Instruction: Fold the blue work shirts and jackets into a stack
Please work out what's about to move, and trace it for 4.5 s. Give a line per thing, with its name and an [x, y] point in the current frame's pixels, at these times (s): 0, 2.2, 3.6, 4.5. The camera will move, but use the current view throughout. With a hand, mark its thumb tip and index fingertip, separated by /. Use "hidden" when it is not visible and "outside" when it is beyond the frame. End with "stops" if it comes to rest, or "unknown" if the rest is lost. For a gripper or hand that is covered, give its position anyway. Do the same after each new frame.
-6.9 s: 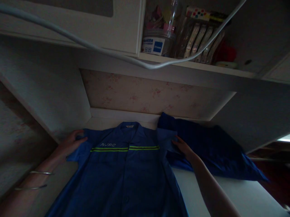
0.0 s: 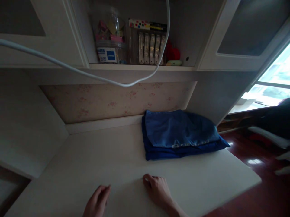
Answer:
blue work shirt with thin double stripes and logo: [180, 129] [121, 183] [95, 169] [94, 164]
left hand: [110, 186]/[107, 199] [113, 186]/[113, 177] [85, 150]/[87, 143] [115, 137]/[113, 133]
right hand: [147, 180]/[144, 181] [143, 192]/[142, 172] [138, 166]/[135, 162] [133, 147]/[133, 141]

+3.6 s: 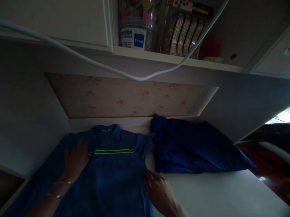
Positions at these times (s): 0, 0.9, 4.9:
blue work shirt with thin double stripes and logo: [97, 178] [96, 170] hidden
royal blue work jacket with wide reflective stripe: [196, 146] [196, 146] [84, 181]
left hand: [87, 152]/[90, 143] [120, 139]/[118, 134] [22, 152]/outside
right hand: [147, 180]/[143, 173] [141, 154]/[141, 147] [128, 136]/[133, 125]

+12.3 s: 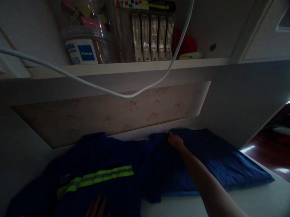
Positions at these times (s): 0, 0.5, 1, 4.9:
navy work shirt with narrow reflective stripe: [208, 160] [207, 161] [235, 213] outside
right hand: [170, 137]/[170, 134] [179, 143]/[177, 142] outside outside

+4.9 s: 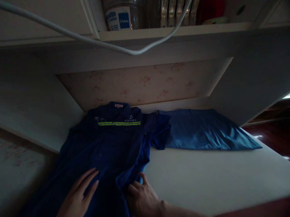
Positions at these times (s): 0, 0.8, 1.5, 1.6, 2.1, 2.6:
navy work shirt with narrow reflective stripe: [102, 157] [106, 151] [113, 136] stops
left hand: [94, 183]/[97, 171] [140, 149]/[140, 150] [149, 137]/[145, 131] [149, 137]/[145, 130] [147, 134]/[143, 128] [147, 134]/[143, 128]
right hand: [126, 203]/[127, 202] [160, 130]/[162, 126] [165, 113]/[165, 110] [167, 113]/[167, 111] [169, 117]/[171, 115] [174, 114]/[174, 115]

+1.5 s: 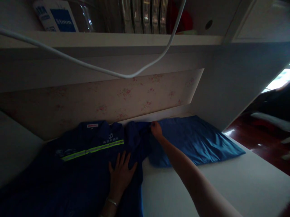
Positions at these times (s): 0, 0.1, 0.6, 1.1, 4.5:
light blue work shirt with thin double stripes: [193, 142] [193, 141] [193, 143] [194, 144] outside
left hand: [135, 163]/[130, 153] [134, 163]/[130, 153] [132, 159]/[127, 150] [132, 158]/[127, 150] outside
right hand: [152, 126]/[151, 123] [153, 126]/[154, 123] [156, 130]/[157, 127] [161, 127]/[161, 127] [145, 136]/[145, 131]

